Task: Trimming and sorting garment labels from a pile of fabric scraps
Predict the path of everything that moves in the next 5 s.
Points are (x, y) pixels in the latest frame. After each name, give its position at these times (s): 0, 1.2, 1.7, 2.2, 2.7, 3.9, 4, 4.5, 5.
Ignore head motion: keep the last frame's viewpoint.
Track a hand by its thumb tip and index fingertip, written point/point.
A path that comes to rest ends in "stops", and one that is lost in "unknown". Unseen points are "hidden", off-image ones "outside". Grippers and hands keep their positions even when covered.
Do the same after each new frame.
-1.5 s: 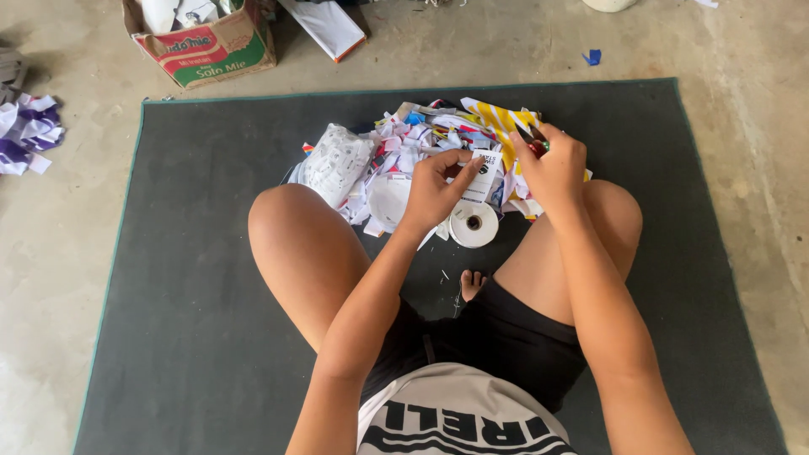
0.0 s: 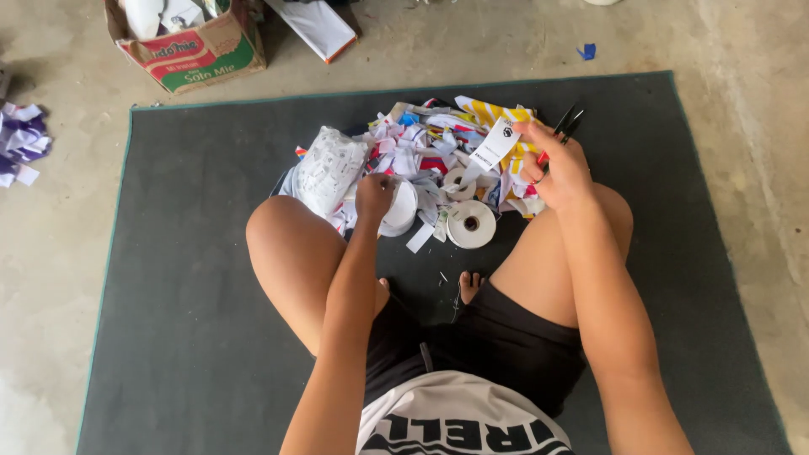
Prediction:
thread snips: (561, 133) (528, 144) (528, 153) (499, 144) (495, 160) stops
white printed label ribbon: (493, 147) (471, 173) (440, 168) (461, 176) stops
left hand: (393, 183)/(392, 181) (459, 171)/(472, 156) (440, 157)/(438, 153) (460, 166)/(462, 164) (463, 164)/(465, 163) (468, 165)/(470, 165) (468, 165)/(471, 165) (460, 160)/(462, 160) (462, 161)/(464, 160)
right hand: (531, 124)/(518, 125) (495, 146)/(487, 140) (500, 147)/(516, 161) (503, 148)/(492, 143) (490, 164)/(482, 151) stops

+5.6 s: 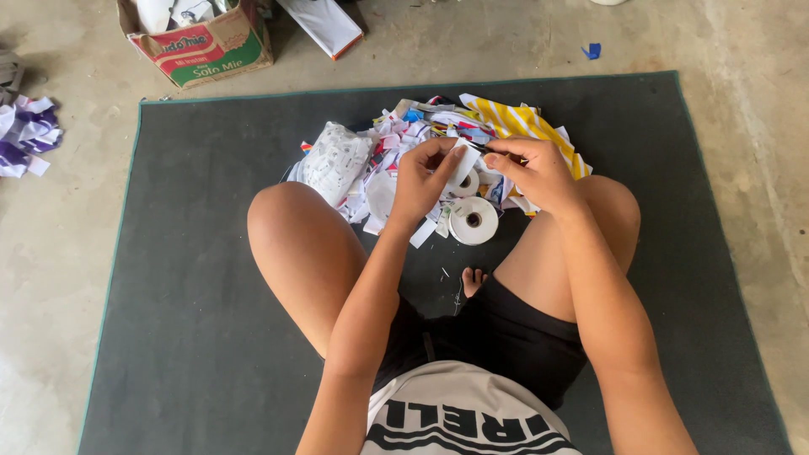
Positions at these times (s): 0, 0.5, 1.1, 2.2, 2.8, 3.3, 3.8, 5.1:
thread snips: (490, 150) (499, 146) (489, 151) (489, 153) (489, 151) (517, 133) (537, 137) (528, 143)
white printed label ribbon: (464, 163) (466, 161) (468, 175) (466, 175) (467, 175) (469, 158) (477, 149) (490, 165)
left hand: (464, 147)/(466, 146) (464, 148)/(467, 148) (471, 156)/(471, 155) (472, 153)/(475, 156) (470, 154)/(473, 157) (466, 150)/(467, 145) (463, 142)/(461, 133) (491, 190)/(483, 122)
right hand: (489, 154)/(484, 144) (494, 149)/(489, 139) (486, 156)/(482, 145) (484, 157)/(480, 144) (485, 153)/(481, 143) (499, 135)/(490, 143) (498, 142)/(498, 133) (499, 163)/(504, 148)

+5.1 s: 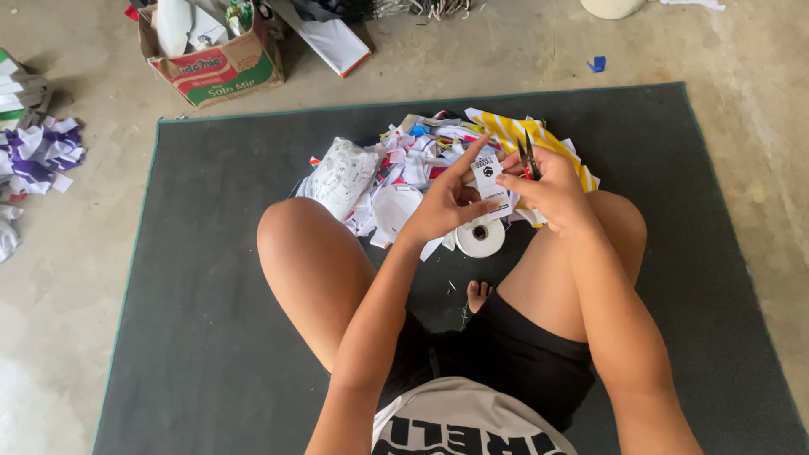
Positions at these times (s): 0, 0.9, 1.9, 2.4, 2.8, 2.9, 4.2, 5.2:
thread snips: (528, 159) (524, 161) (508, 181) (503, 185) (502, 185) (502, 185) (496, 185) (495, 187)
white printed label ribbon: (490, 181) (455, 176) (479, 204) stops
left hand: (493, 206)/(483, 140) (450, 167)/(449, 129) (486, 203)/(493, 162) (487, 206)/(495, 164) stops
right hand: (499, 179)/(504, 164) (512, 177)/(524, 164) (514, 181)/(532, 194) (506, 183)/(521, 197) (505, 185)/(517, 195) (505, 185)/(518, 195) (505, 186)/(515, 195) (505, 188)/(510, 193)

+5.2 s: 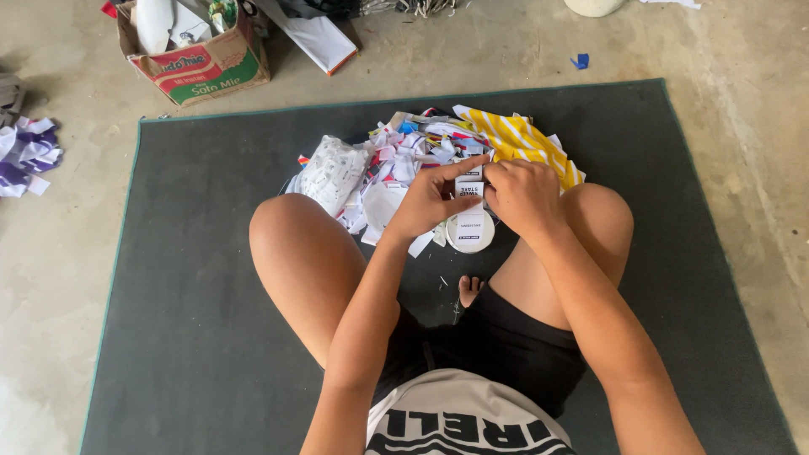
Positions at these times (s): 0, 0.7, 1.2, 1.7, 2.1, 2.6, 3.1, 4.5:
thread snips: (483, 181) (482, 180) (522, 144) (557, 128) (574, 133) (550, 136) (504, 160) (500, 168)
white printed label ribbon: (469, 202) (469, 201) (456, 184) (502, 152) (520, 153) (502, 156) (463, 180) (463, 180)
single white garment label: hidden hidden hidden (469, 239) (432, 213) (403, 192) hidden hidden
left hand: (475, 201)/(481, 163) (475, 202)/(480, 162) (463, 188)/(463, 145) (481, 218)/(496, 174) (404, 191)/(403, 177) (415, 193)/(402, 177) (453, 187)/(449, 148) (463, 189)/(458, 145)
right hand: (493, 182)/(498, 186) (494, 183)/(494, 185) (496, 150)/(507, 151) (521, 131)/(515, 123) (538, 128)/(533, 125) (513, 136)/(511, 131) (469, 174)/(463, 164) (488, 170)/(513, 176)

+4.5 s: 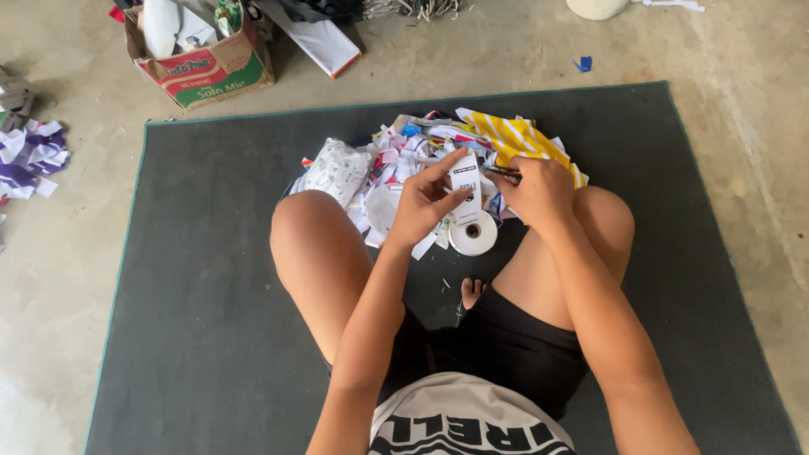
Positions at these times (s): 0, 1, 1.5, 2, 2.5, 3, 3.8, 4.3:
thread snips: (502, 172) (490, 182) stops
white printed label ribbon: (465, 185) (474, 201) stops
left hand: (465, 194)/(460, 149) (478, 203)/(479, 161) stops
right hand: (490, 174)/(515, 180) (494, 183)/(502, 189) (495, 187)/(500, 189) (496, 187)/(499, 186) stops

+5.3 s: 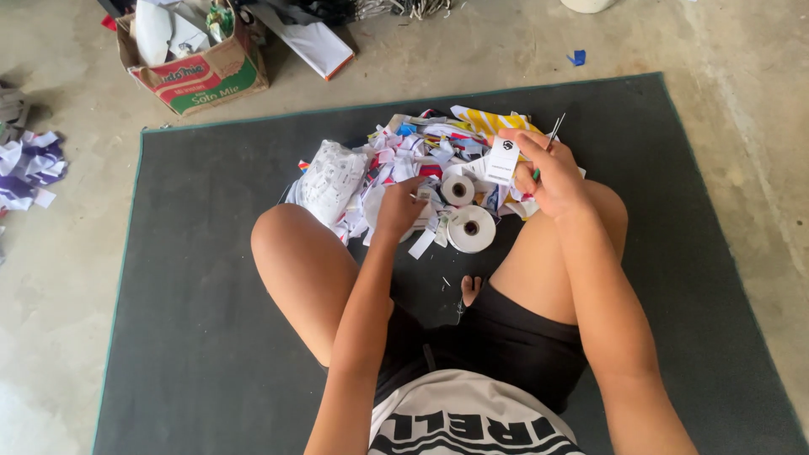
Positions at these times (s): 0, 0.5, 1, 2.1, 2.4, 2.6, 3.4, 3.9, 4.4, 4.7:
thread snips: (550, 142) (523, 148) (504, 168) (524, 148) (518, 163) (521, 161) (486, 182) stops
white printed label ribbon: (501, 162) (483, 169) (462, 187) (472, 204) (463, 204) (464, 201) (470, 206) stops
single white garment label: (421, 205) (398, 201) (384, 215) stops
left hand: (425, 202)/(425, 178) (403, 207)/(395, 189) (454, 188)/(446, 147) (477, 215)/(473, 155) (466, 206)/(463, 161) (467, 206)/(465, 163) (475, 209)/(475, 167) stops
right hand: (519, 138)/(505, 129) (488, 154)/(482, 142) (473, 180)/(458, 164) (492, 158)/(485, 139) (502, 171)/(509, 174) (508, 170)/(515, 173) (493, 181)/(498, 193) stops

